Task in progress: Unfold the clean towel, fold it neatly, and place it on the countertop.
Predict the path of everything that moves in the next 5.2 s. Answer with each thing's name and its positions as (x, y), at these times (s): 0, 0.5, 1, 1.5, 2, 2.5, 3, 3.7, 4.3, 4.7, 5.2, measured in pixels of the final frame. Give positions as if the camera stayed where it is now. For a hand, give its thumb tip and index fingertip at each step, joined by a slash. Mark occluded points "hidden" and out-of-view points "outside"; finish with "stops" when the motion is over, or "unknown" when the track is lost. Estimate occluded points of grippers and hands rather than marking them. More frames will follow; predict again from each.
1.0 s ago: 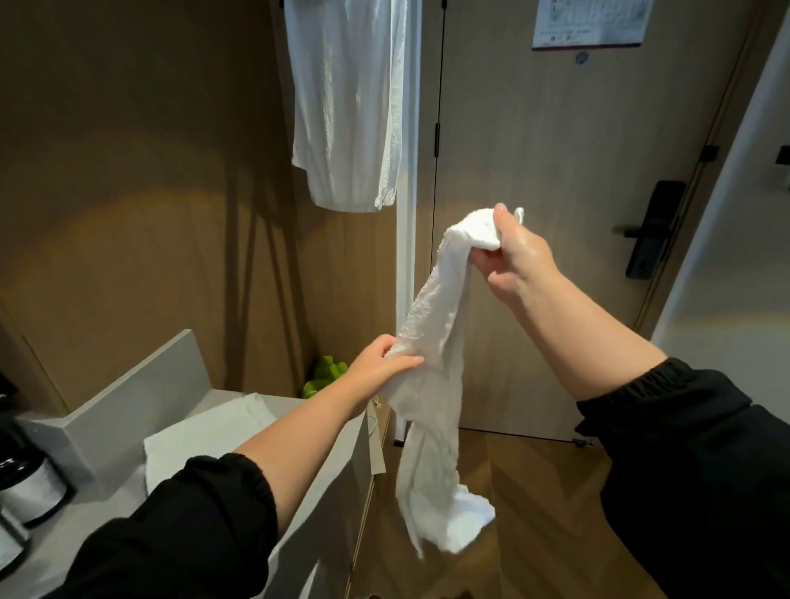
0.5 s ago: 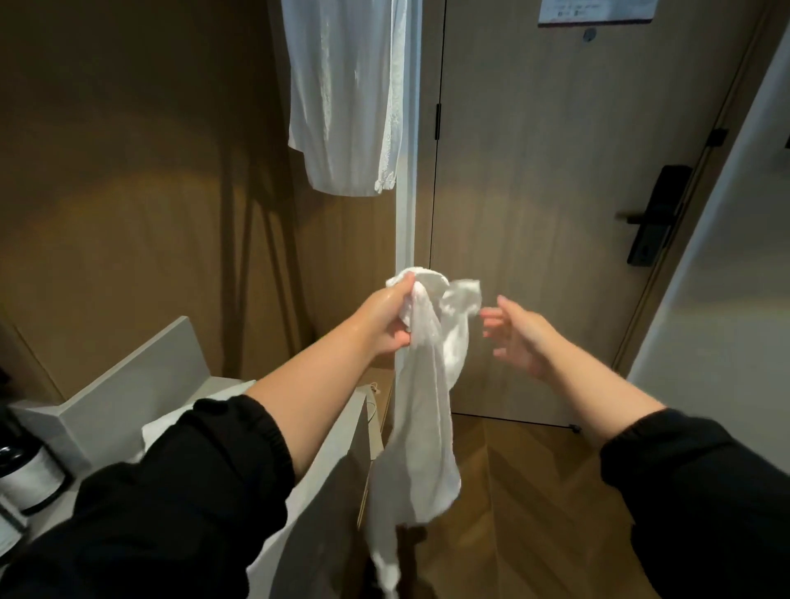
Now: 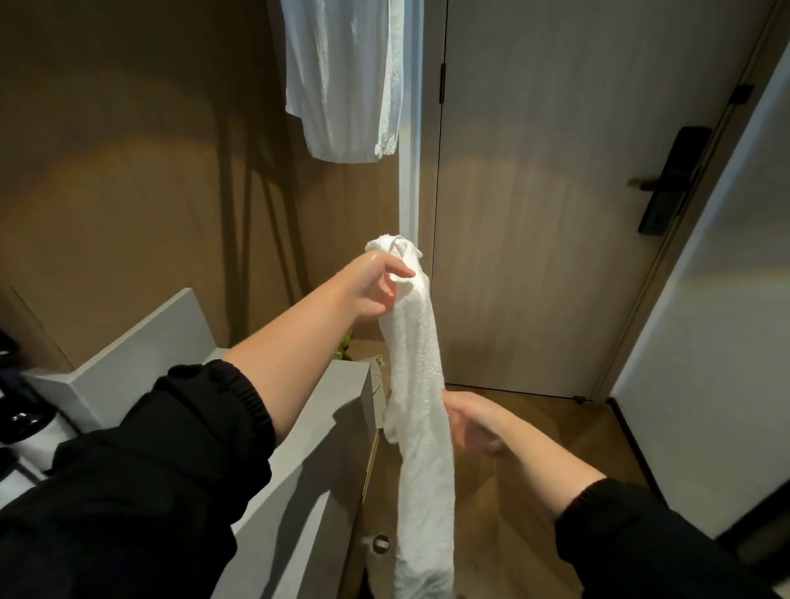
white towel: (421, 408) (447, 332) (427, 381) (435, 397) (439, 401) (430, 391) (464, 402) (458, 395) (446, 382) (436, 392) (443, 431)
left hand: (417, 280)/(406, 258) (357, 285)/(396, 315) (405, 316)/(409, 311) (431, 313)/(441, 308) (433, 328)/(435, 317) (383, 343)/(350, 347) (359, 335)/(357, 322) (373, 341)/(364, 343) (429, 291)/(446, 293) (418, 293)/(415, 269) (394, 317)/(387, 335)
right hand: (420, 391)/(418, 406) (447, 254)/(436, 267) (463, 225)/(456, 248) (474, 269)/(458, 291) (483, 327)/(454, 338) (525, 281)/(521, 302) (558, 304)/(566, 317) (551, 332)/(564, 347) (433, 304)/(437, 308) (479, 326)/(452, 301) (490, 327)/(466, 312)

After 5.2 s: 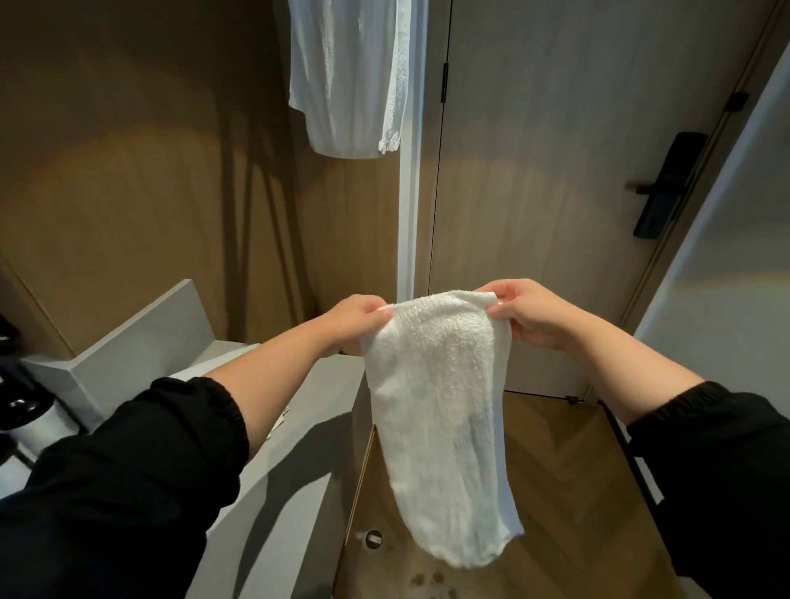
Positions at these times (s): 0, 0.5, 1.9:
white towel: (442, 422) (393, 315) (248, 402)
left hand: (396, 311)/(388, 327) (347, 235)/(354, 249) (230, 381)/(216, 363)
right hand: (490, 321)/(467, 307) (471, 232)/(458, 218) (251, 381)/(248, 360)

